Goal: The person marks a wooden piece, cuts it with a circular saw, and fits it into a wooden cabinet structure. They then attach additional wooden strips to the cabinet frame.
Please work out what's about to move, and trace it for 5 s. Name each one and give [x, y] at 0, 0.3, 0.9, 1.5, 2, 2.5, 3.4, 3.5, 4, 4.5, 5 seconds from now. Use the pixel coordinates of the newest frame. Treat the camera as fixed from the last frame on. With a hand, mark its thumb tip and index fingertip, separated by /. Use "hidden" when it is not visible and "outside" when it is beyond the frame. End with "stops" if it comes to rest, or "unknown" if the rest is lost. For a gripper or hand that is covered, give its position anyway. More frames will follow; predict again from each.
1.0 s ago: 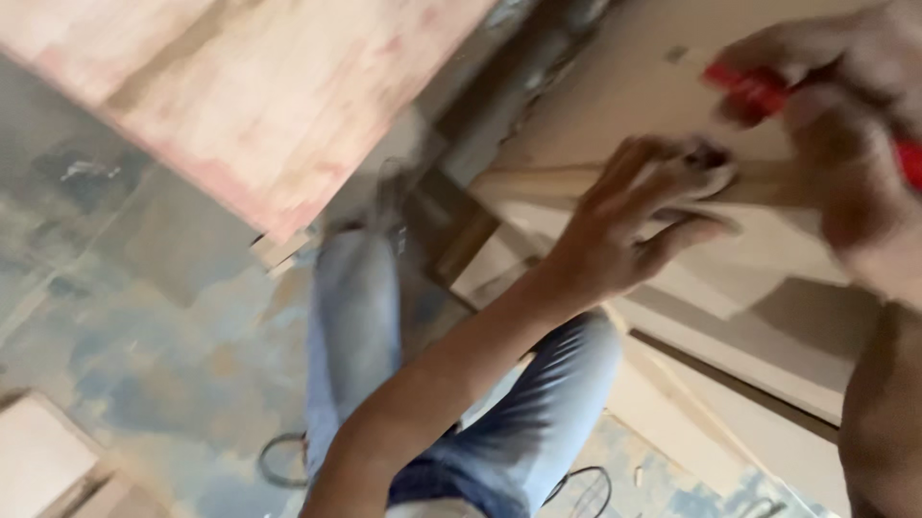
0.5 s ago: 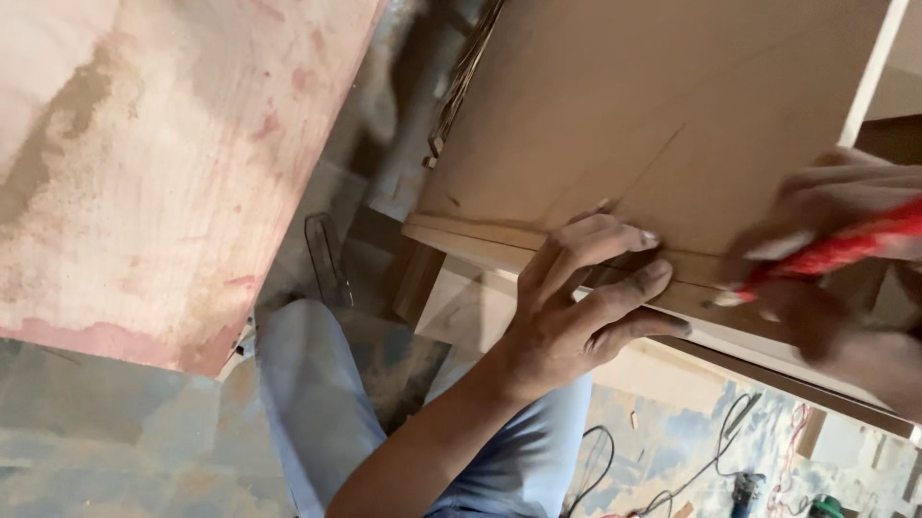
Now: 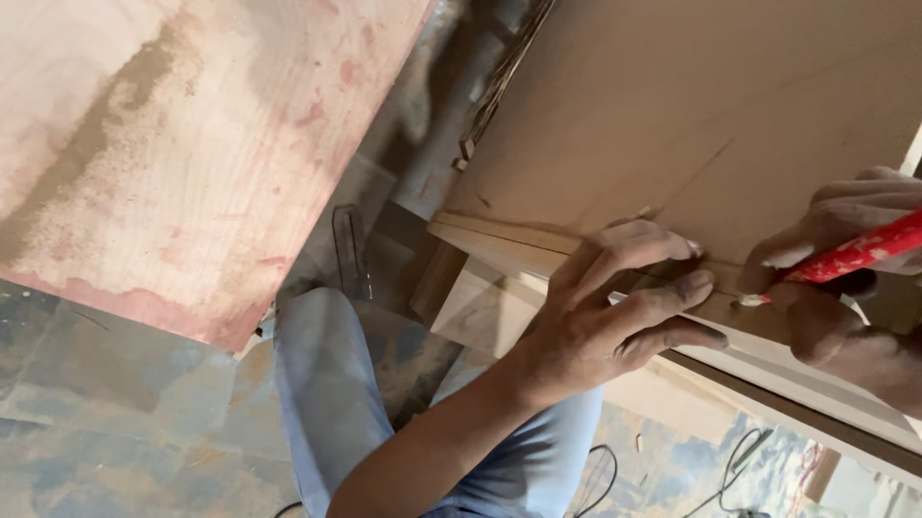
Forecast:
red pencil: [843, 259] [869, 272] [868, 227] [859, 230] [803, 114] [902, 456] outside outside outside [871, 516] outside
pale wooden strip: [641, 288] [637, 295] [633, 292] [634, 291] [664, 311] [756, 441] hidden hidden outside outside outside
left hand: [718, 354]/[715, 286] [722, 356]/[715, 288] [716, 365]/[705, 296] [711, 358]/[700, 294] [684, 325]/[668, 258] [655, 278]/[635, 246] outside outside outside [874, 425]/[914, 353] [834, 405]/[889, 336]
right hand: [787, 295]/[770, 296] [802, 294]/[782, 301] [799, 252]/[784, 257] [801, 245]/[781, 249] [848, 151]/[837, 160] [861, 436]/outside outside outside outside [897, 505]/[857, 485] outside/[856, 515]

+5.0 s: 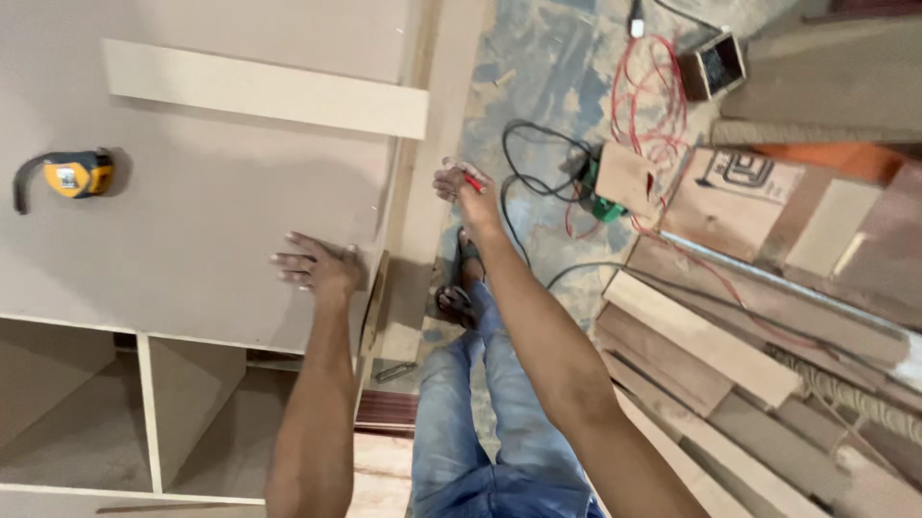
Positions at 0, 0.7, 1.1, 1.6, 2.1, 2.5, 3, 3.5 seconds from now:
red pencil: [471, 180] [554, 363] [539, 387] [501, 426] [395, 320] [389, 311] [525, 283] [748, 238]
tan wooden strip: [372, 314] [372, 314] [372, 314] [372, 314] [385, 370] [384, 358] [442, 293] [664, 144]
left hand: [356, 248]/[286, 240] [397, 349]/[393, 336] [439, 436]/[436, 440] [426, 446]/[438, 454] [488, 479]/[491, 486] [552, 499]/[548, 499] [490, 511]/outside [279, 455]/[301, 456]
right hand: [451, 167]/[444, 165] [531, 345]/[524, 341] [515, 381]/[506, 373] [479, 421]/[469, 415] [371, 324]/[380, 319] [370, 317]/[388, 307] [468, 297]/[478, 298] [720, 217]/[713, 215]

